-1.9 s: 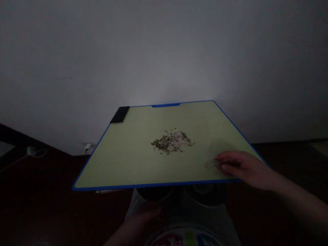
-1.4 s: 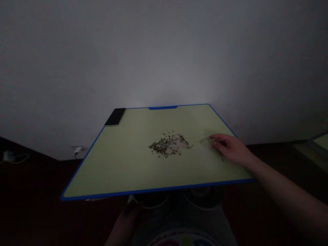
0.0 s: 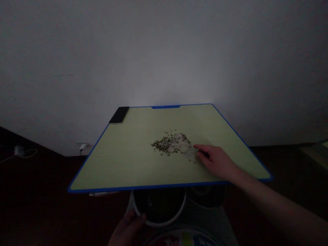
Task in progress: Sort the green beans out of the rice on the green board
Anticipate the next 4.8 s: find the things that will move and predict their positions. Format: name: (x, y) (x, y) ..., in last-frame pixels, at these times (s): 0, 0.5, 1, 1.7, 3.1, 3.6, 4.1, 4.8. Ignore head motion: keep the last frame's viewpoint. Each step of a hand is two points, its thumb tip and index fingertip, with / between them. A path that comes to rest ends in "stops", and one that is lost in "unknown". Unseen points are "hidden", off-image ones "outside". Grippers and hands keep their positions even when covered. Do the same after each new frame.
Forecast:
clear plastic protractor: (192, 153) (193, 152) (191, 152) (188, 152) (176, 158) (179, 160) (175, 158) (167, 157)
right hand: (199, 152)/(192, 147) (199, 150)/(192, 145) (197, 150)/(189, 146) (193, 149)/(186, 144) (181, 157)/(178, 151) (183, 157)/(179, 151) (179, 155)/(176, 149) (173, 154)/(166, 149)

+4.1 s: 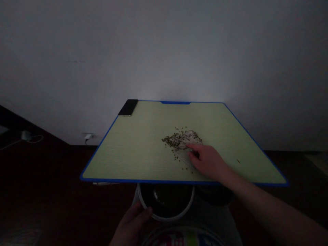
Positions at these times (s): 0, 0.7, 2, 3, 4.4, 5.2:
clear plastic protractor: (185, 154) (176, 154) (166, 171) (158, 173) (177, 148) (173, 143)
dark bowl with white rim and handle: (167, 200) (166, 199) (162, 197) (161, 197) (161, 196) (158, 196)
left hand: (154, 206)/(156, 195) (153, 206)/(156, 195) (150, 203)/(153, 194) (148, 205)/(150, 196) (147, 200)/(150, 189) (146, 200)/(148, 191)
right hand: (190, 152)/(185, 146) (184, 150)/(176, 145) (174, 166)/(166, 162) (164, 169)/(155, 166) (181, 146)/(176, 142) (175, 140)/(172, 139)

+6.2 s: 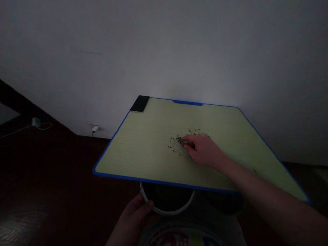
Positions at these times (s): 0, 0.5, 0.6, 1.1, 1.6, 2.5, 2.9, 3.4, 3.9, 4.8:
clear plastic protractor: (180, 147) (186, 154) (185, 152) (176, 146) (168, 166) (163, 167) (166, 177) (162, 176) (178, 169) (175, 147)
right hand: (187, 146)/(182, 141) (194, 154)/(188, 149) (192, 151)/(186, 145) (182, 145)/(176, 141) (176, 162)/(167, 159) (171, 163)/(162, 160) (173, 173)/(162, 171) (170, 174)/(159, 171) (187, 175)/(179, 170) (176, 160)/(171, 156)

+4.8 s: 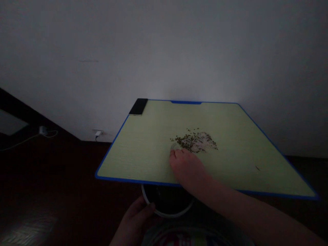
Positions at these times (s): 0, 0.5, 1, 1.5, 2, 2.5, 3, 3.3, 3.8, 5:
clear plastic protractor: (175, 148) (166, 123) (160, 140) (162, 131) (161, 138) (165, 133) (163, 137) (165, 140) (164, 163) (157, 170)
right hand: (176, 160)/(172, 157) (171, 123)/(168, 121) (164, 137)/(160, 135) (167, 130)/(165, 129) (165, 135)/(163, 135) (170, 131)/(168, 130) (168, 135)/(165, 134) (170, 138)/(167, 137) (170, 158)/(167, 159) (162, 165)/(160, 167)

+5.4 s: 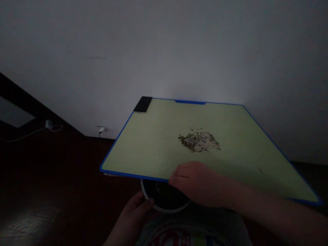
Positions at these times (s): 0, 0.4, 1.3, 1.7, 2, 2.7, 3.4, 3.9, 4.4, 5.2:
clear plastic protractor: (178, 174) (196, 182) (239, 141) (205, 122) (185, 128) (183, 141) (187, 136) (191, 136) (191, 141) (187, 150)
dark bowl with white rim and handle: (165, 195) (175, 195) (185, 196) (185, 197) (183, 197) (182, 199) (172, 196) stops
left hand: (156, 197)/(159, 190) (161, 197)/(163, 190) (165, 197)/(168, 189) (164, 200)/(167, 192) (165, 200)/(167, 191) (163, 201)/(166, 189) (158, 198)/(159, 190) (160, 198)/(161, 194) unknown
right hand: (177, 186)/(174, 188) (211, 181)/(203, 183) (246, 142)/(242, 140) (209, 120)/(205, 119) (189, 126)/(185, 125) (186, 138)/(181, 138) (193, 132)/(188, 131) (197, 133)/(192, 131) (197, 138)/(192, 137) (193, 152)/(191, 155)

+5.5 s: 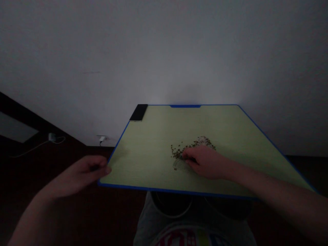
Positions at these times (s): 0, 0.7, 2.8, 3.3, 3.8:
clear plastic protractor: (181, 164) (183, 166) (187, 167) (189, 161) (186, 161)
right hand: (189, 161)/(187, 164) (192, 163)/(189, 166) (195, 165)/(190, 165) (195, 160)/(191, 160) (192, 159)/(188, 159)

